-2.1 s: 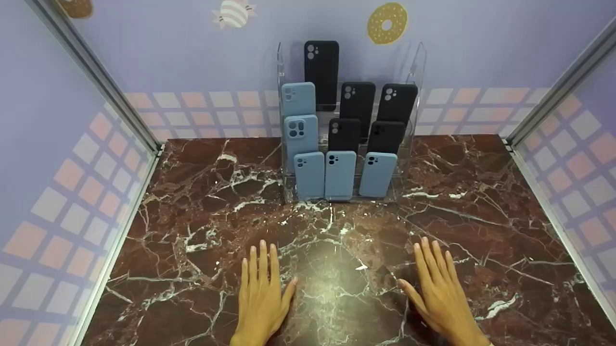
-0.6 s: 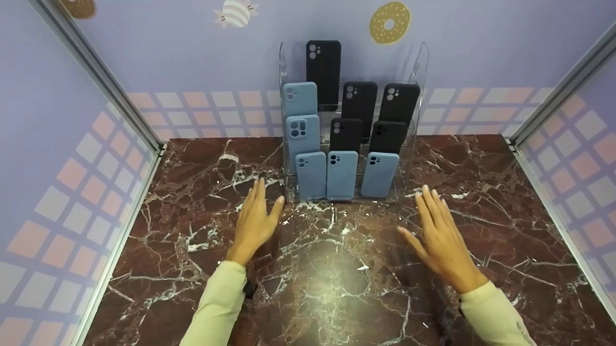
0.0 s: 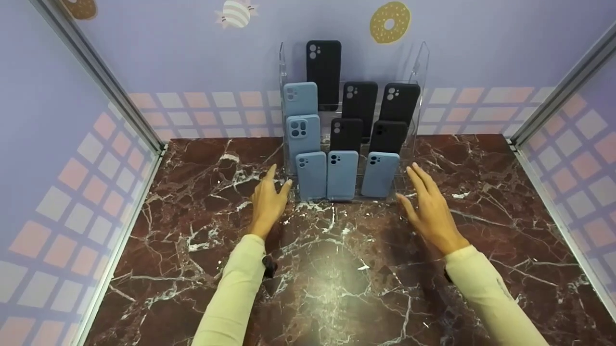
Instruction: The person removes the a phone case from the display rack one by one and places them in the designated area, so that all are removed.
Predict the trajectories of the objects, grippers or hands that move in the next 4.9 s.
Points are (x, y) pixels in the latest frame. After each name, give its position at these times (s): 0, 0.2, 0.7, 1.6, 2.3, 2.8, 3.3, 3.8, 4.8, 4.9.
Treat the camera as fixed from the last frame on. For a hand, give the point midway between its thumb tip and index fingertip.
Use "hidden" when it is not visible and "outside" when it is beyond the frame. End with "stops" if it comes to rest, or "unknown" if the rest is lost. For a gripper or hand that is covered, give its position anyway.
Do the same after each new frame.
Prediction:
light blue phone case: (380, 175) (380, 175) (380, 175) (379, 176) (380, 175) (383, 167) (381, 170) (366, 194) (330, 228) (328, 230)
left hand: (280, 168) (283, 166) (284, 166) (285, 173) (287, 176) stops
right hand: (400, 178) (400, 169) (394, 157) (390, 156) (394, 155) (400, 150) (400, 154) (381, 174) (339, 199) (337, 200)

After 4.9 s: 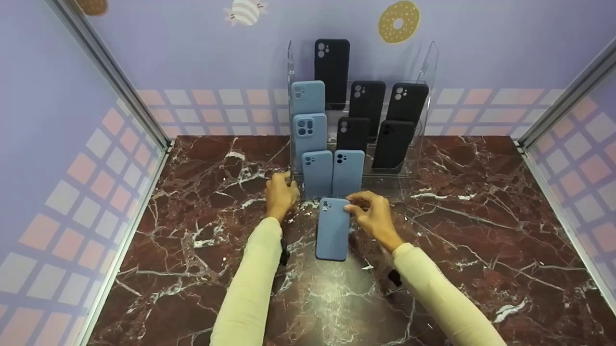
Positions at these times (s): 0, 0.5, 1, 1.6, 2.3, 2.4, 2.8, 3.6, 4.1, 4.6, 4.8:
light blue phone case: (333, 229) (320, 233) (313, 237) stops
right hand: (342, 199) (328, 202) (319, 204) (318, 206) (317, 205) (318, 205) (320, 204) (347, 175) (361, 157) (358, 151) (357, 151)

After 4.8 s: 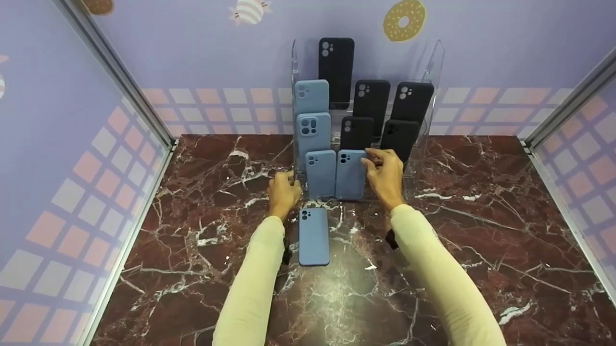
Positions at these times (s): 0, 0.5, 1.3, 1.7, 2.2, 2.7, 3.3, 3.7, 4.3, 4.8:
light blue phone case: (350, 175) (351, 177) (359, 170) (365, 167) (363, 175) (358, 200) (348, 229) (346, 233) stops
right hand: (361, 151) (361, 152) (373, 148) (381, 146) (379, 153) (370, 173) (358, 197) (355, 201) (351, 203) (348, 203)

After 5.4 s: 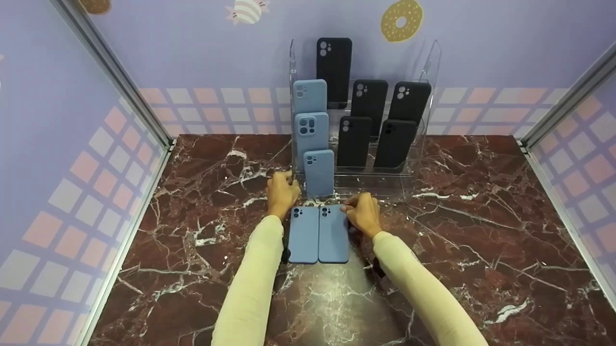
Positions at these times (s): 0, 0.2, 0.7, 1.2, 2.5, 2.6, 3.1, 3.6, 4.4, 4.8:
light blue phone case: (319, 173) (319, 173) (319, 173) (319, 173) (319, 173) (319, 173) (319, 175) (320, 177) (332, 167) (347, 178)
right hand: (339, 201) (337, 201) (332, 202) (333, 202) (332, 151) (330, 151) (327, 153) (329, 156) (348, 147) (364, 155)

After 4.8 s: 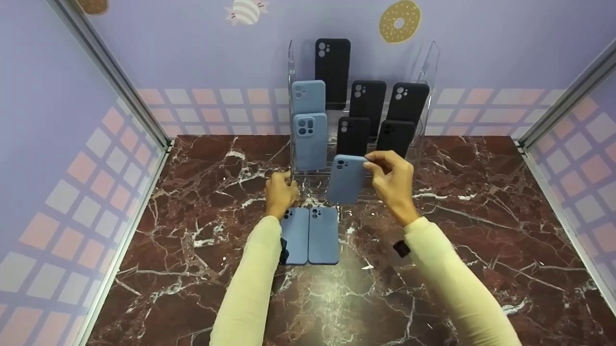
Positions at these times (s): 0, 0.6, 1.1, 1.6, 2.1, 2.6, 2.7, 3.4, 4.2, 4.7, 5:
light blue phone case: (346, 179) (364, 209) (362, 229) (360, 233) (356, 234) (353, 234) (351, 235) (342, 234) stops
right hand: (362, 156) (375, 180) (373, 197) (369, 201) (363, 201) (358, 202) (357, 202) (348, 201) (348, 201) (363, 183) (384, 156)

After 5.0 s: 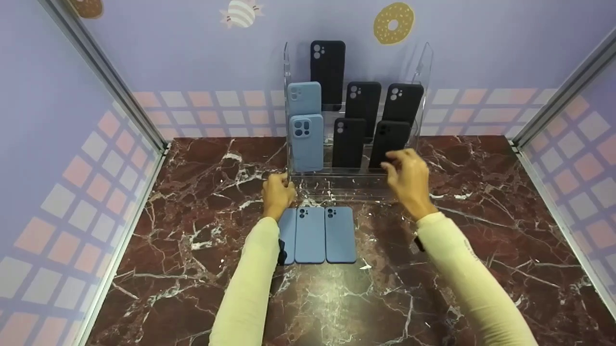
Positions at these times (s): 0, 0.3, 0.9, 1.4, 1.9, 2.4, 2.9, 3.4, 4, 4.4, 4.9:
black phone case: (389, 143) (389, 143) (389, 143) (389, 146) (389, 147) (392, 145) (397, 139) (390, 173) (384, 212) (379, 225) (375, 231)
right hand: (380, 156) (392, 140) (401, 124) (399, 124) (404, 127) (411, 124) (420, 121) (410, 150) (397, 184) (389, 195) (385, 199)

